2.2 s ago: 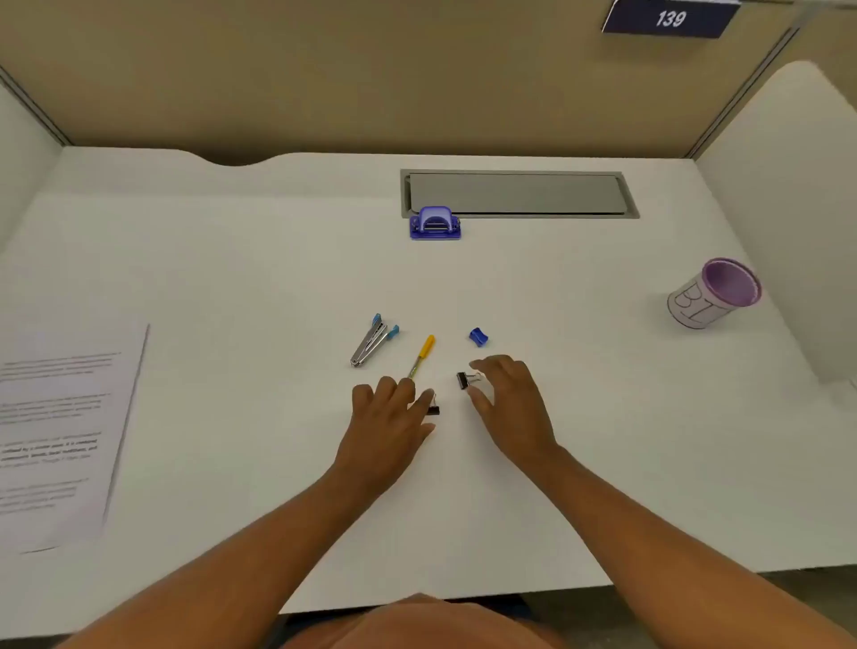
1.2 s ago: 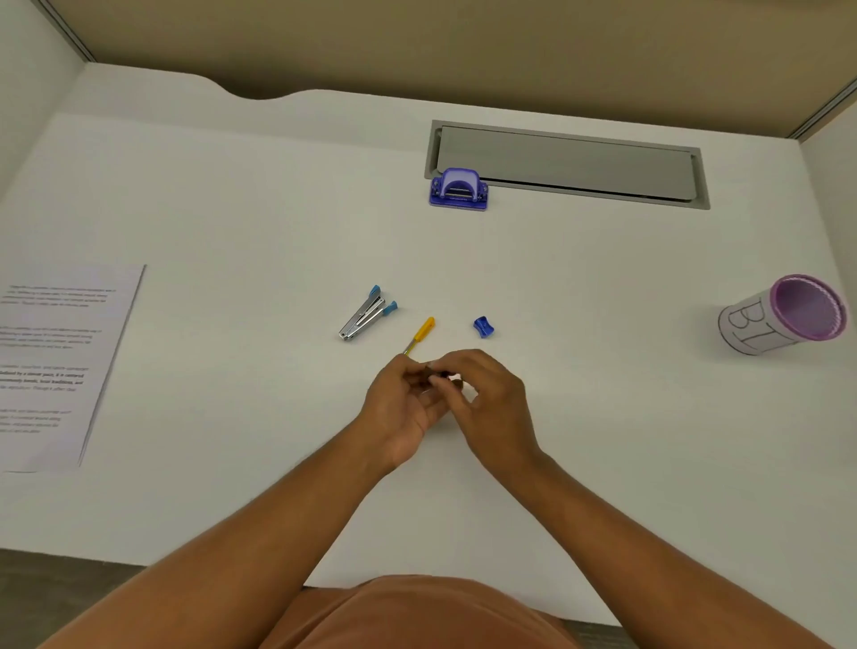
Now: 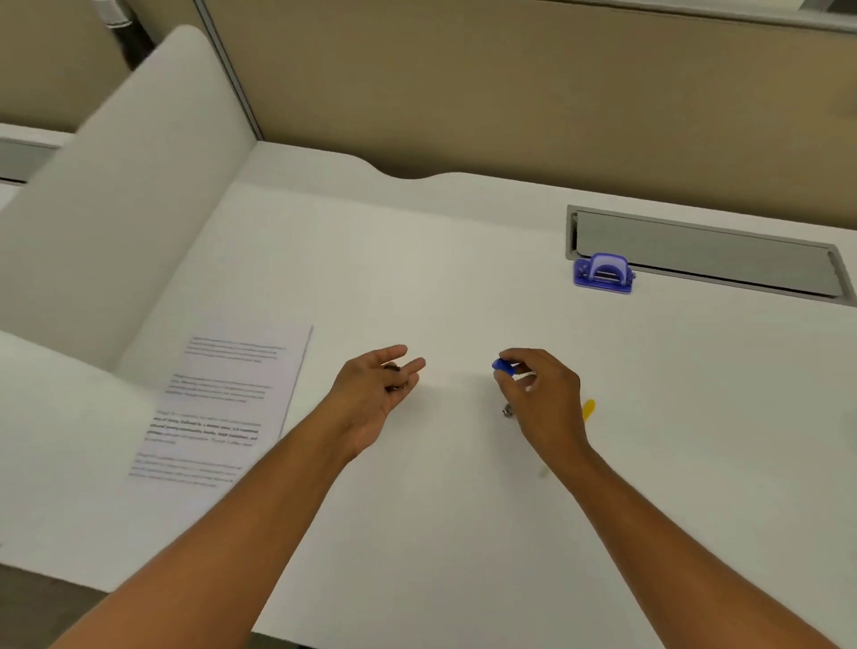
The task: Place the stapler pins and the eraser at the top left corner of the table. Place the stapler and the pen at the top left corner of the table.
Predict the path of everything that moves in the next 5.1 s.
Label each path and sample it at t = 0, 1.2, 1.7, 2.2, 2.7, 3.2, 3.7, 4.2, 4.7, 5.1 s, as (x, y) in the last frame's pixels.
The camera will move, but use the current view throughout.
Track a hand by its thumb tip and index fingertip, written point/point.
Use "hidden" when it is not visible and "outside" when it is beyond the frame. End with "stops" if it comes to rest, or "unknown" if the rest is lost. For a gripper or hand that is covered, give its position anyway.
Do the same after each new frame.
small blue eraser or sharpener: (503, 365) (297, 179) stops
silver and blue stapler: (509, 409) (509, 409) (509, 409) (509, 409) (509, 409) (528, 391) (444, 336) (286, 234) (287, 208) (282, 209)
pen with yellow cap: (585, 415) (585, 415) (585, 415) (585, 415) (585, 415) (570, 431) (514, 373) (362, 233) (305, 160) (284, 167)
left hand: (400, 385)/(407, 359) (279, 176)/(288, 159) (270, 183)/(276, 157) (357, 310)/(348, 265) (490, 428)/(481, 366) (521, 419)/(501, 404) (429, 355)/(419, 364) (269, 247)/(267, 239) (269, 204)/(278, 201) (263, 210)/(271, 195)
right hand: (501, 375)/(501, 361) (296, 181)/(295, 175) (301, 190)/(313, 170) (394, 337)/(404, 298) (521, 443)/(542, 399) (562, 427)/(577, 445) (515, 385)/(514, 391) (366, 243)/(369, 243) (313, 162)/(317, 165) (290, 172)/(296, 170)

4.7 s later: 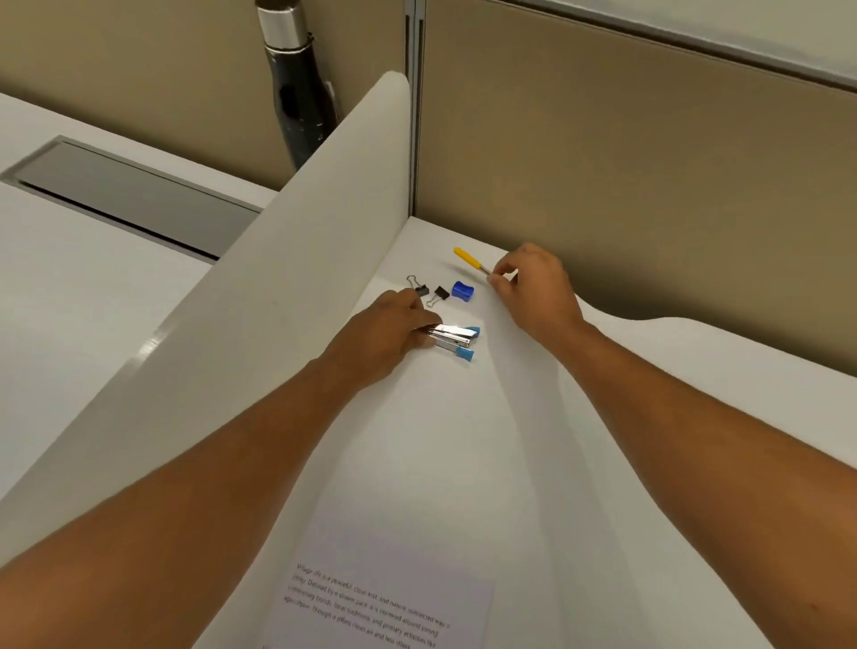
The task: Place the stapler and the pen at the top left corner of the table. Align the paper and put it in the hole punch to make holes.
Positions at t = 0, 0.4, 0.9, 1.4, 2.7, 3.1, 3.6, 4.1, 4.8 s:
pen with yellow cap: (486, 270) (448, 269) (456, 265) stops
printed paper sheets: (375, 609) (375, 609) (375, 609) (375, 609) (377, 585) (390, 584) (479, 554) (620, 582) (754, 622)
left hand: (428, 331)/(438, 323) (415, 335)/(428, 311) (412, 329)/(425, 308) (372, 545)/(383, 505) outside outside outside outside outside
right hand: (496, 274)/(497, 276) (452, 274)/(457, 270) (465, 267)/(468, 260) (519, 522)/(520, 491) (446, 620)/(459, 591) (489, 638)/(488, 603) outside outside outside

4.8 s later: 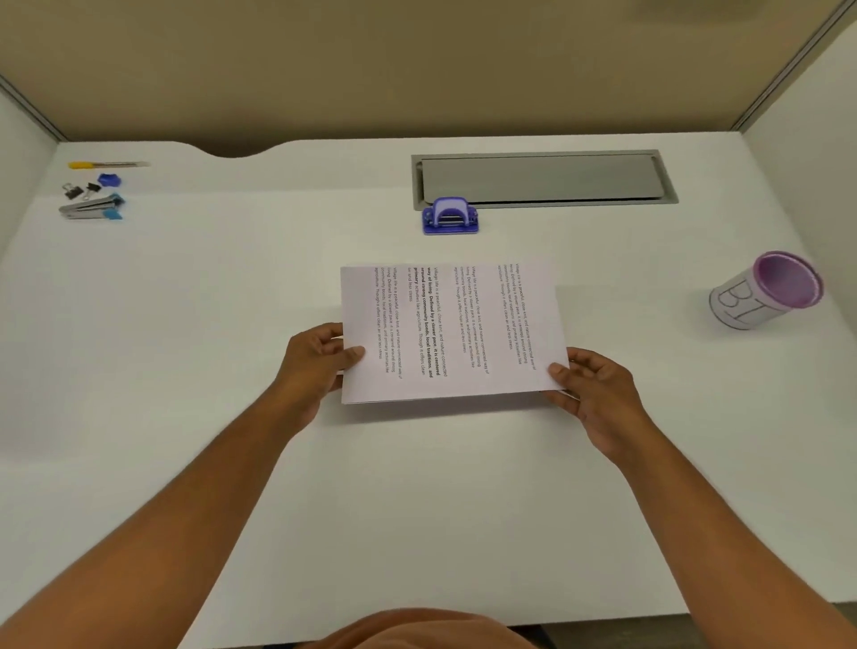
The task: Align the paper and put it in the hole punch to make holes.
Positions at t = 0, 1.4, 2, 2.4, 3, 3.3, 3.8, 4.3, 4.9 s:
printed paper sheets: (453, 331) (457, 298) (455, 293) (459, 295) (458, 295) (458, 293) (455, 294) (456, 287) (453, 282)
left hand: (361, 350)/(362, 333) (382, 293)/(377, 270) (382, 291)/(373, 271) (381, 288)/(382, 278) (380, 282)/(382, 277) (381, 279)/(380, 275) (378, 278)/(379, 273) (378, 275)/(378, 270) (378, 268)/(378, 262)
right hand: (552, 367)/(554, 354) (544, 311)/(545, 300) (541, 307)/(543, 298) (546, 306)/(549, 296) (547, 308)/(549, 297) (544, 306)/(547, 297) (544, 305)/(542, 297) (544, 295)/(545, 288) (539, 292)/(540, 284)

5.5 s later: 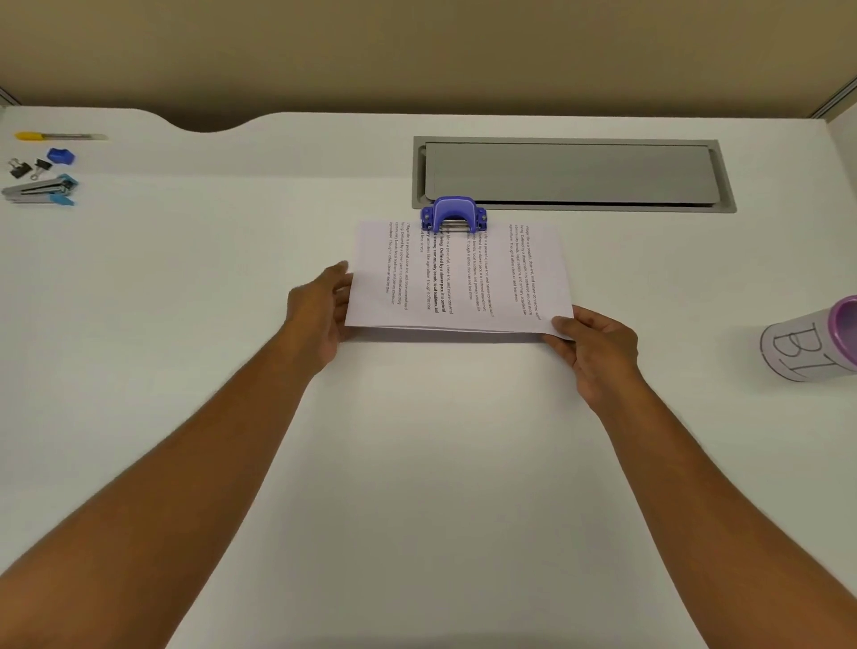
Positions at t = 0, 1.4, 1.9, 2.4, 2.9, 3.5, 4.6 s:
printed paper sheets: (459, 276) (457, 278) (455, 280) (453, 279) (453, 278) (453, 279) (451, 384)
left hand: (348, 267)/(361, 281) (465, 330)/(441, 311) (467, 329)/(443, 314) (467, 328)/(446, 316) (466, 328)/(445, 315) (465, 329)/(445, 314) (448, 450)/(429, 419)
right hand: (553, 323)/(555, 311) (456, 258)/(465, 218) (432, 248)/(451, 192) (436, 248)/(452, 193) (431, 248)/(448, 197) (446, 255)/(453, 189) (539, 386)/(545, 381)

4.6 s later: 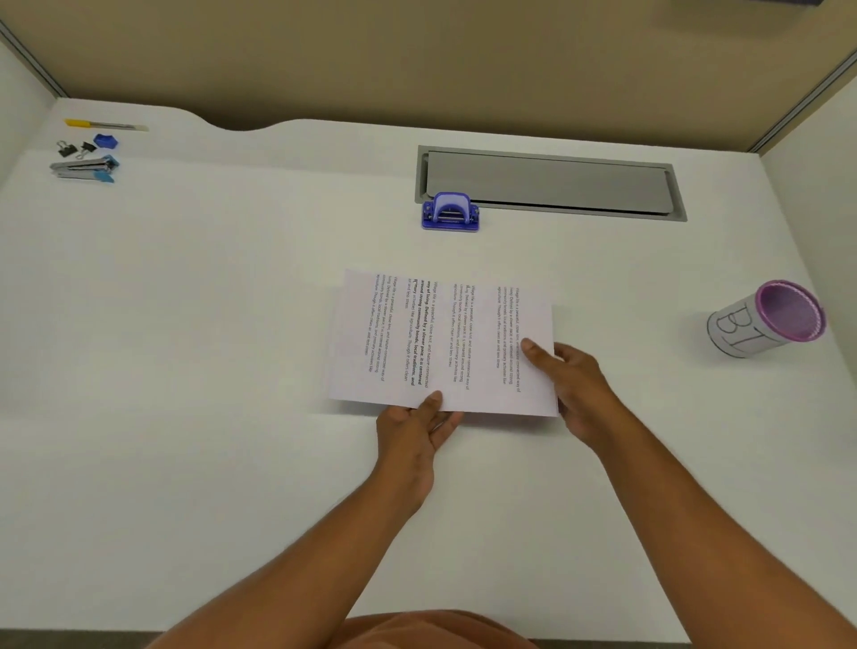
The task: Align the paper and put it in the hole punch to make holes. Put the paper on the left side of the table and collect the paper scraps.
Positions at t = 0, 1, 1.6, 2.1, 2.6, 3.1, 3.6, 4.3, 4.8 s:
printed paper sheets: (446, 343) (469, 331) (482, 305) (464, 298) (364, 308) (160, 351) (81, 391) (119, 389) (81, 392)
left hand: (441, 396)/(425, 375) (348, 352)/(343, 343) (351, 325)/(346, 314) (343, 331)/(341, 317) (257, 387)/(257, 374) (78, 475)/(86, 469) (12, 512)/(22, 510) outside (46, 471)/(31, 438)
right hand: (521, 343)/(526, 346) (543, 350)/(545, 336) (567, 323)/(576, 296) (554, 311)/(571, 292) (446, 265)/(459, 250) (209, 272)/(218, 254) (103, 301)/(110, 282) (106, 305)/(115, 278) (107, 371)/(125, 321)

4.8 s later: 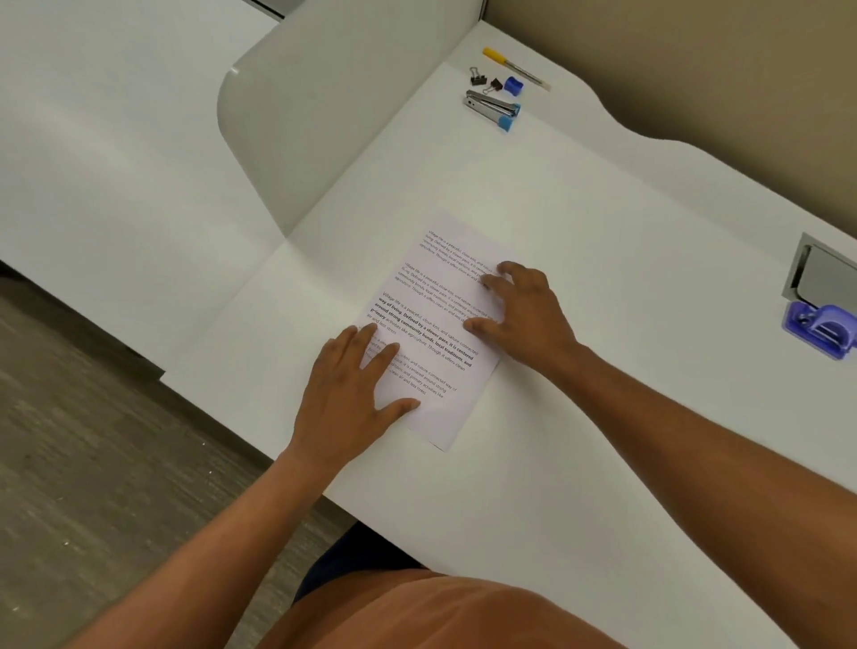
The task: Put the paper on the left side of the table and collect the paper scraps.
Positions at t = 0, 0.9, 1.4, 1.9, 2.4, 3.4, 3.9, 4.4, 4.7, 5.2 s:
tiny paper scraps: outside outside outside outside outside (806, 565) (820, 565) (793, 553) (788, 548) (790, 538)
left hand: (415, 396)/(387, 348) (514, 402)/(506, 337) (726, 535)/(736, 463) (754, 526)/(740, 454) (759, 535)/(755, 471) (744, 550)/(741, 484) (760, 497)/(758, 478) (732, 458)/(751, 477) (722, 454)/(750, 478) (709, 440)/(747, 481)
right hand: (469, 323)/(488, 280) (613, 374)/(631, 342) (752, 545)/(791, 513) (795, 558)/(829, 524) (813, 552)/(823, 503) (754, 545)/(764, 497) (766, 554)/(786, 526) (764, 559)/(749, 543) (751, 553)/(745, 541) (739, 524)/(749, 518)

